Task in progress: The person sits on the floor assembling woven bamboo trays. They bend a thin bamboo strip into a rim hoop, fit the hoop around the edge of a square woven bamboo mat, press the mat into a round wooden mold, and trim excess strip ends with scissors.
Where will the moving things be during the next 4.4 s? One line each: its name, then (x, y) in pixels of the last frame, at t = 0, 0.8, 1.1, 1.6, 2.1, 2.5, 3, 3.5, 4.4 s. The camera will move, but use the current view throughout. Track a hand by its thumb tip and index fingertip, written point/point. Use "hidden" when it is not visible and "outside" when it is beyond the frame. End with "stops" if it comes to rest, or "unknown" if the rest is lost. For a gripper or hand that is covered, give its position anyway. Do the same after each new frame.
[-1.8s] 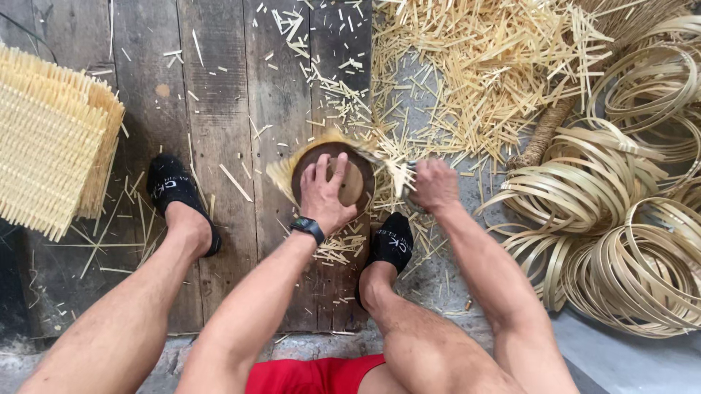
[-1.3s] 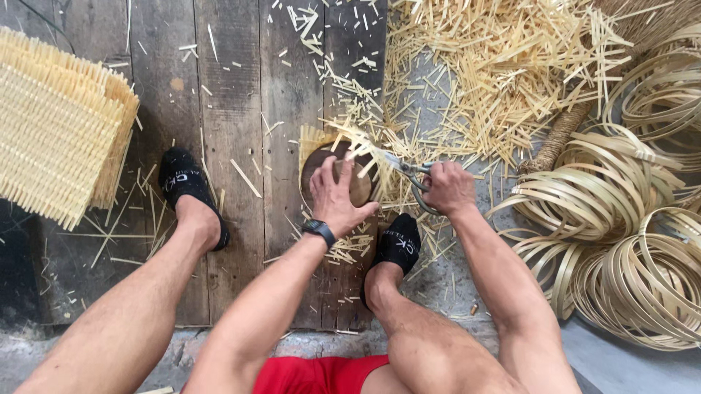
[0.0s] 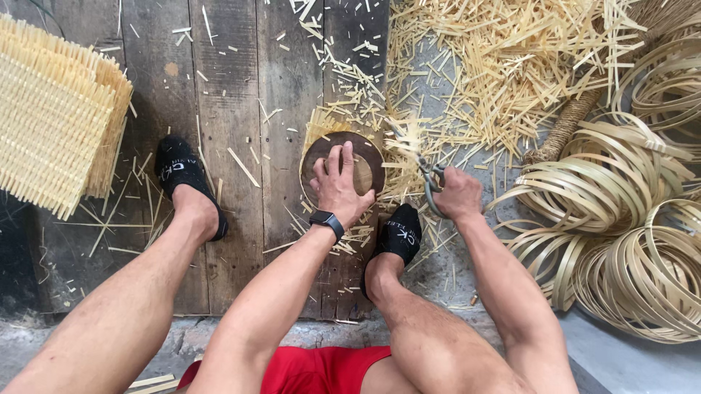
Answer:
metal scissors: (425, 170) (398, 163) (408, 164) (409, 157) (461, 153) (456, 158) stops
round wooden mold: (344, 173) (342, 175) (343, 175) (344, 176) (346, 178) (354, 193) (347, 204) (341, 202) (336, 186)
round woven bamboo tray: (342, 165) (342, 171) (343, 172) (344, 175) (345, 178) (354, 191) (348, 202) (340, 200) (335, 186)
left hand: (369, 196)/(349, 142) (369, 198)/(356, 148) (362, 208)/(364, 153) (351, 217)/(374, 169) (364, 207)/(362, 164) (342, 138)/(334, 148) (347, 156)/(337, 154) (308, 178)/(301, 177) (323, 197)/(329, 190)
right hand: (429, 182)/(443, 182) (413, 176)/(431, 166) (423, 173)/(436, 165) (418, 170)/(433, 157) (456, 168)/(462, 161) (388, 174)/(390, 171) (376, 180)/(381, 183) (379, 200)/(380, 196) (368, 210)/(367, 209)

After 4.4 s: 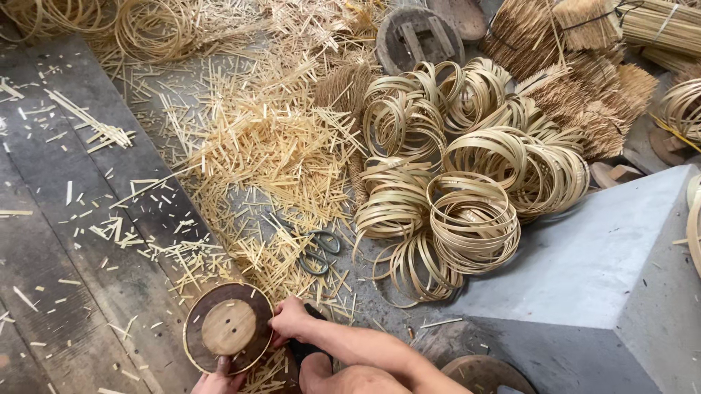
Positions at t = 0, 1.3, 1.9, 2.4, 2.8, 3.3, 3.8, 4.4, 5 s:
round wooden mold: (229, 327) (270, 281) (215, 308) (214, 299) (212, 296) (212, 298) hidden hidden hidden
round woven bamboo tray: (228, 327) (93, 243) hidden hidden hidden hidden hidden hidden hidden
square woven bamboo mat: outside outside outside outside outside outside (119, 313) (202, 324) (199, 326)
left hand: (224, 345)/(229, 335) (101, 316)/(121, 306) (123, 335)/(107, 312) (102, 319)/(103, 300) (39, 351)/(33, 353) outside (182, 340)/(180, 321) (173, 351)/(165, 345) (73, 389)/outside
right hand: (267, 323)/(267, 323) (289, 282)/(274, 275) (245, 291)/(243, 298) (243, 291)/(242, 305) (246, 298)/(252, 316) (248, 300)/(252, 314) (260, 258)/(245, 274) (247, 295)/(251, 283) (439, 209)/(444, 207)

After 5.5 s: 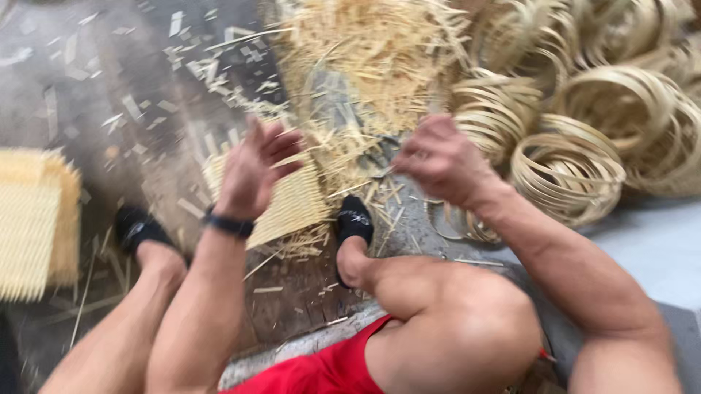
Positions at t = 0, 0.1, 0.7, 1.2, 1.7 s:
thin bamboo hoop: (383, 132) (323, 122) (274, 172) (245, 145) (256, 162)
left hand: (254, 126)/(282, 132) (242, 113)/(271, 124) (202, 123)/(204, 153) (168, 143)/(183, 168) (206, 163)/(207, 163)
right hand: (408, 168)/(406, 165) (374, 185)/(367, 177) (299, 100)/(311, 130) (308, 102)/(304, 134) (304, 147)/(305, 143)

